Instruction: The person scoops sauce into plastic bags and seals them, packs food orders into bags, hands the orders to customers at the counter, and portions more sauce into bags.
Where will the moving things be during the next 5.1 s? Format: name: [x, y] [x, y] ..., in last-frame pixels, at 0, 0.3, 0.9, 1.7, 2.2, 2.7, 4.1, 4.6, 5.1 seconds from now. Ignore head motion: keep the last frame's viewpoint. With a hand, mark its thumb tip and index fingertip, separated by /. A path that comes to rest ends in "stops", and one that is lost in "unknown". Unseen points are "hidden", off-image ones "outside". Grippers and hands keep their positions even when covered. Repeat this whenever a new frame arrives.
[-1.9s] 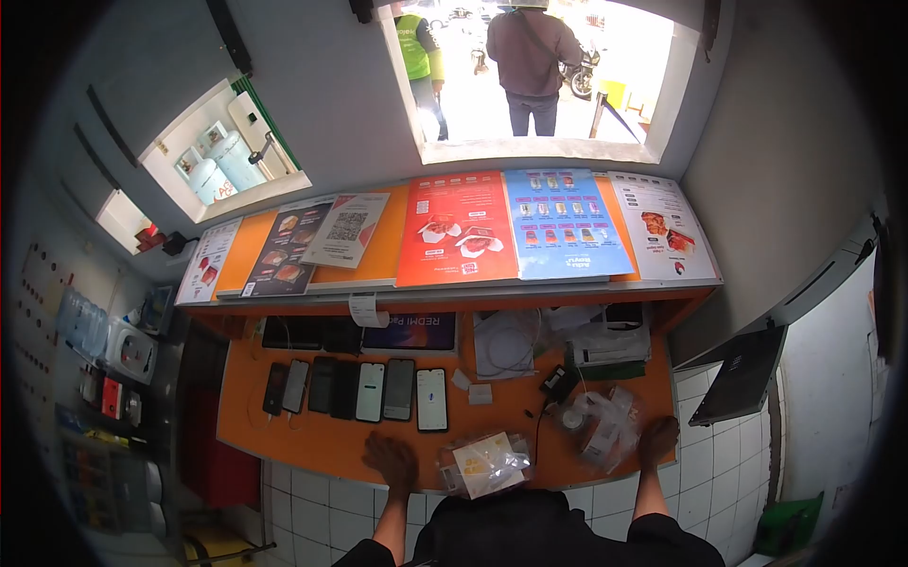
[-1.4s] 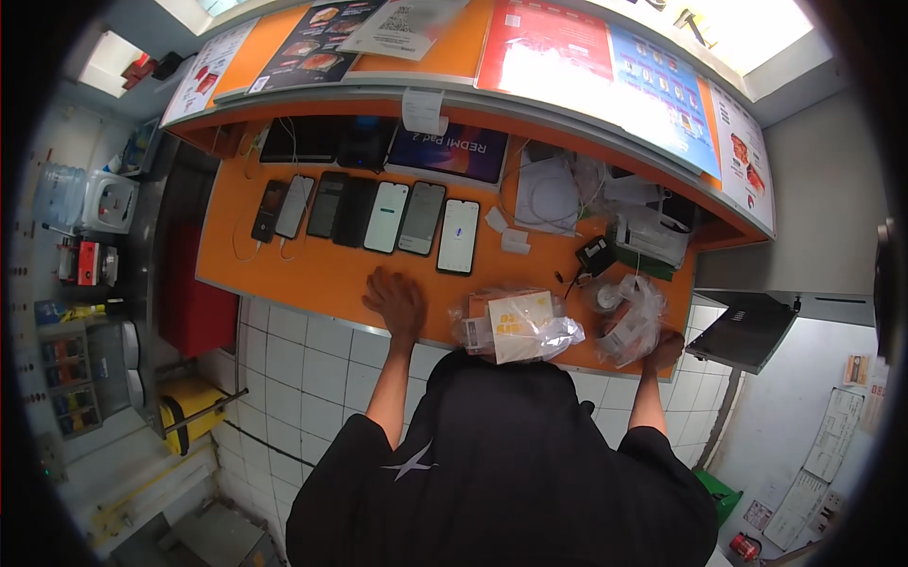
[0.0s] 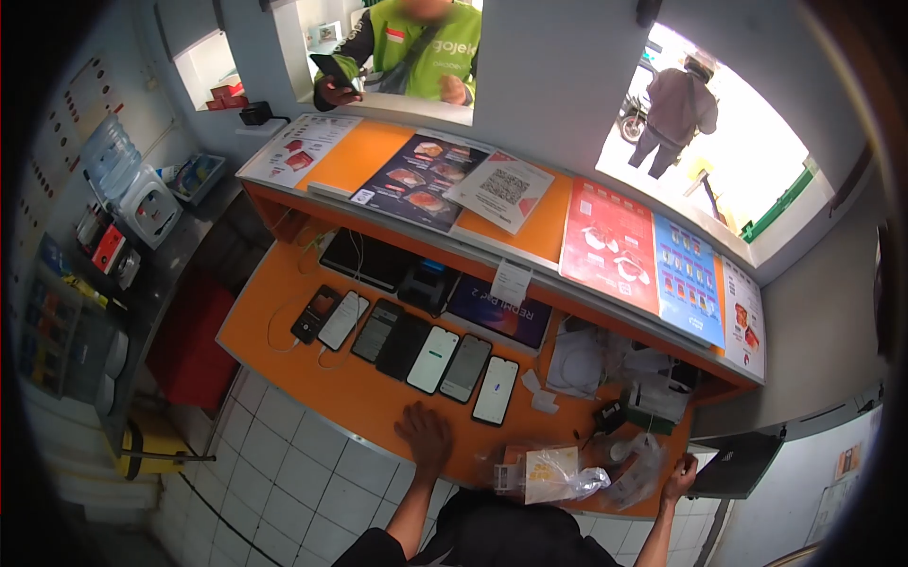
clear bag with food box and cream paper packet: [543, 475] [543, 475] [537, 471] [591, 481] [611, 487] [587, 517] [590, 469] [554, 463] [552, 461]
left hand: [443, 421]/[429, 412] [444, 419]/[429, 407] [446, 419]/[436, 413] [445, 418]/[434, 411] [445, 420]/[435, 412] [558, 501]/[544, 446] [559, 432]/[572, 414] [542, 457]/[536, 458] [536, 476]/[544, 464]
right hand: [679, 461]/[679, 457] [569, 494]/[574, 445] [564, 488]/[562, 479] [635, 511]/[649, 500] [641, 537]/[658, 536] outside [595, 486]/[606, 474] [548, 493]/[566, 469] [549, 487]/[559, 466]

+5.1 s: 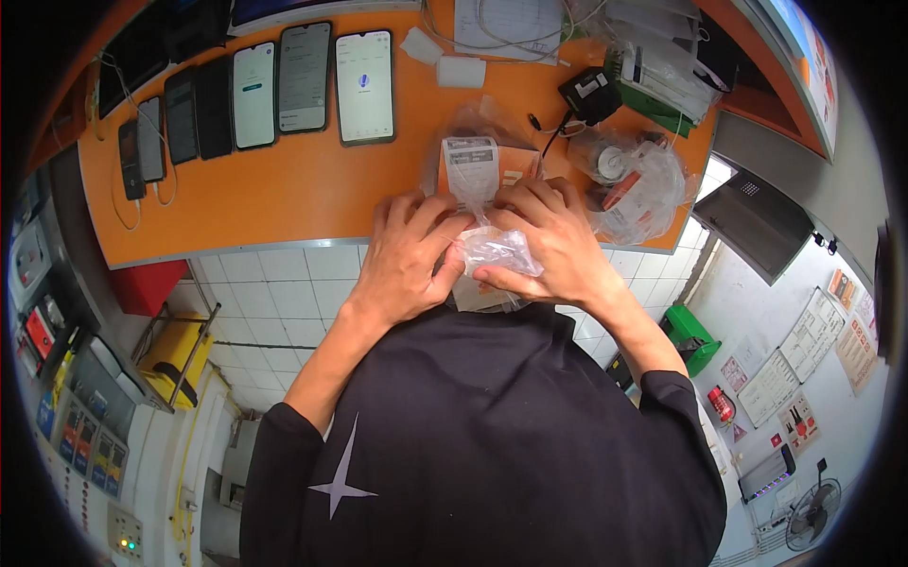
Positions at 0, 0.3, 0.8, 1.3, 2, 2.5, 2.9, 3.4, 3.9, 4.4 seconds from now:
clear bag with food box and cream paper packet: [482, 213] [485, 220] [490, 218] [532, 220] [503, 285] stops
clear bag with orange food box and drink: [636, 187] [636, 187] [636, 187] [657, 202] [757, 472] [746, 558] outside outside hidden hidden
left hand: [458, 250]/[468, 223] [445, 249]/[461, 213] [450, 243]/[463, 208] [500, 292]/[522, 206] [690, 441]/[723, 292] [673, 536]/[785, 460] [647, 548]/[771, 486] [593, 537]/[737, 474] [488, 562]/[606, 544] [215, 204]/[189, 221]
right hand: [483, 274]/[497, 222] [483, 269]/[499, 218] [487, 255]/[509, 210] [670, 198]/[688, 184] [852, 413]/[840, 412] unknown

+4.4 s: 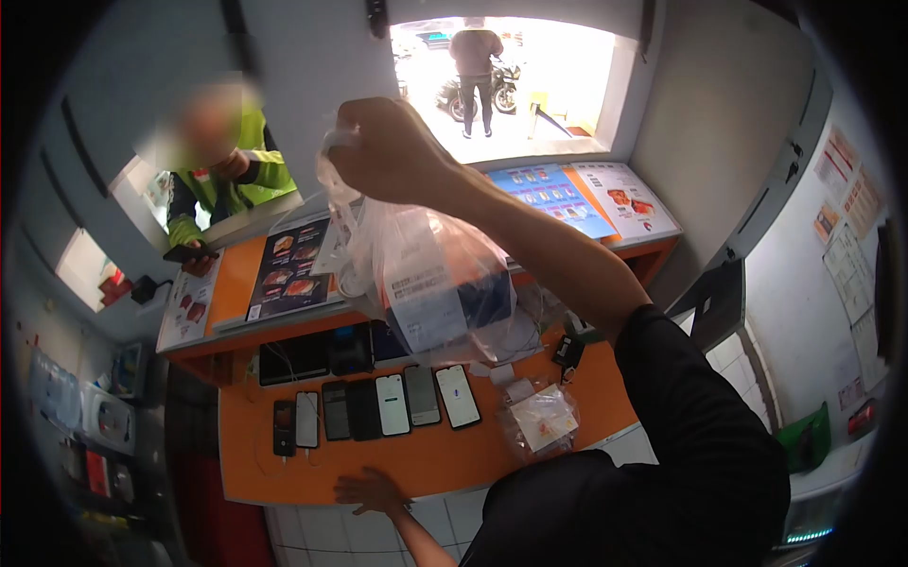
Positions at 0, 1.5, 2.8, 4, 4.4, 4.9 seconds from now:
clear bag with orange food box and drink: [433, 276] [244, 206] hidden hidden hidden hidden
left hand: [362, 469]/[338, 478] [360, 471]/[336, 479] [611, 480]/[603, 484] outside [627, 535]/[616, 538] [736, 536]/[732, 535]
right hand: [338, 145]/[349, 139] [480, 419]/[462, 386] [643, 507]/[629, 521] outside outside unknown

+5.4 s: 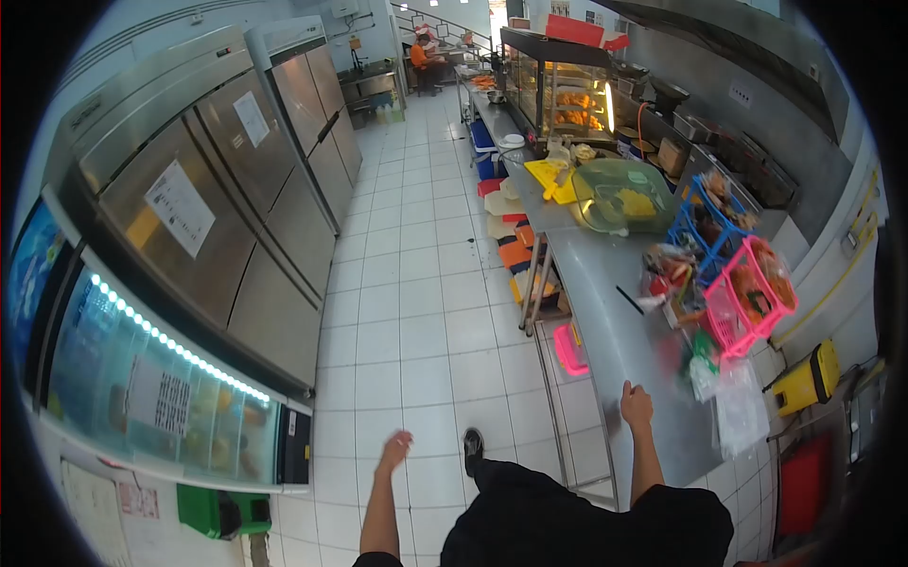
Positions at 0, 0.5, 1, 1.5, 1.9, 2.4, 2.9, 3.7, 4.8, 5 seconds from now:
left hand: [405, 441]/[410, 439] [349, 399]/[354, 405] [381, 203]/[382, 208] [394, 180]/[394, 187] [391, 151]/[392, 156] [420, 110]/[420, 113] [414, 106]/[414, 109] [463, 66]/[465, 66] stops
right hand: [624, 384]/[632, 391] [581, 267]/[583, 273] [563, 245]/[565, 256] [488, 109]/[489, 112] [491, 109]/[491, 112] [460, 85]/[459, 87] [467, 78]/[466, 79] [474, 66]/[474, 67] stops

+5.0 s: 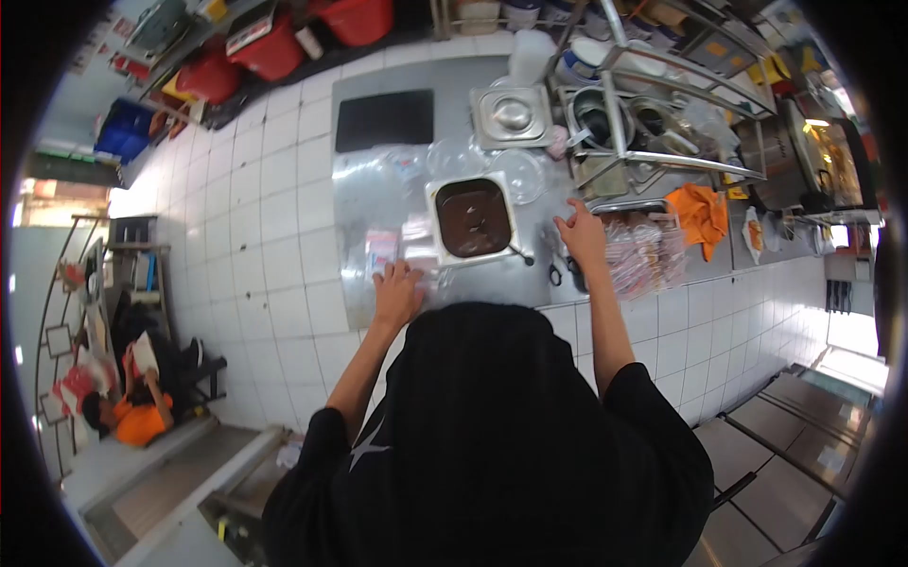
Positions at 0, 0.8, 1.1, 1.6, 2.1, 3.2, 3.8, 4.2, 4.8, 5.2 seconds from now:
small clear zip bag: [423, 288] [427, 268] [451, 272] [496, 267] [491, 271] [467, 268] [466, 272] [482, 304] [409, 258] [406, 247]
black sauce ladle: [506, 245] [506, 245] [506, 245] [506, 245] [506, 245] [506, 245] [506, 245] [506, 245] [498, 230] [487, 208]
left hand: [422, 290]/[420, 279] [414, 254]/[429, 262] [437, 270]/[440, 270] [476, 269]/[473, 271] [497, 258]/[491, 258] [459, 271]/[451, 246] [475, 278]/[475, 251] [479, 304]/[491, 279] [427, 249]/[420, 243] [423, 243]/[415, 235]
right hand: [563, 218]/[572, 206] [438, 267]/[439, 249] [462, 270]/[474, 267] [513, 266]/[532, 242] [507, 270]/[512, 266] [483, 265]/[494, 266] [478, 296]/[484, 283] [457, 325]/[475, 312] [517, 231]/[515, 229] [517, 199]/[502, 200]

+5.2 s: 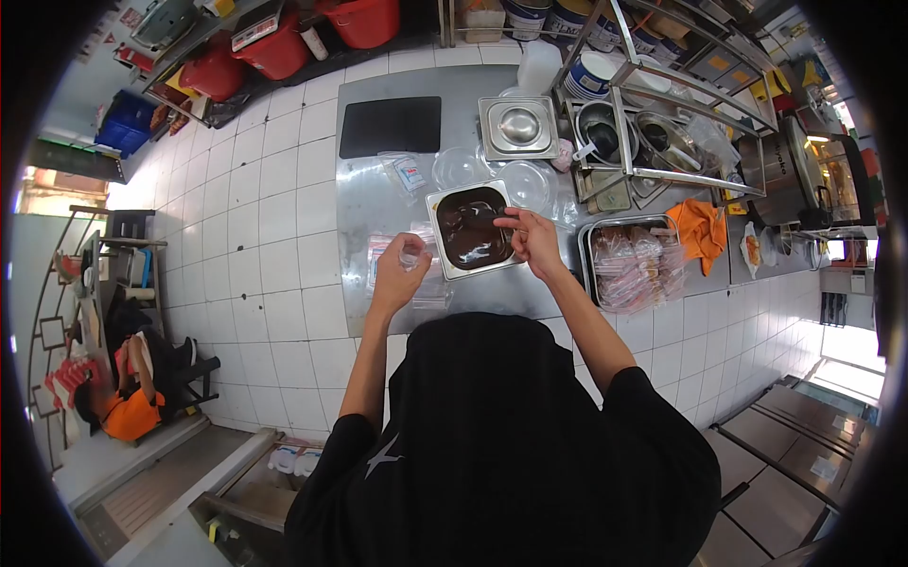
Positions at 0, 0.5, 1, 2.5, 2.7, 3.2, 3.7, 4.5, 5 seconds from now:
small clear zip bag: [411, 257] [426, 240] [451, 230] [457, 221] [460, 222] [473, 219] [426, 259] [538, 386] [574, 479]
black sauce ladle: [492, 220] [529, 221] [553, 210] [528, 253] [526, 259] [541, 231] [513, 247] [525, 259] [525, 259]
left hand: [429, 253]/[421, 245] [442, 239]/[437, 226] [452, 239]/[450, 216] [499, 217]/[488, 200] [499, 219]/[491, 198] [509, 218]/[499, 189] [460, 260]/[425, 198] [524, 383]/[495, 329] [563, 475]/[540, 455]
right hand: [524, 212]/[508, 212] [585, 224]/[571, 224] [643, 221]/[629, 225] [660, 345]/[630, 324] [649, 353]/[622, 328] [642, 297]/[616, 282] [551, 255]/[538, 249] [561, 384]/[585, 360] [581, 473]/[597, 452]

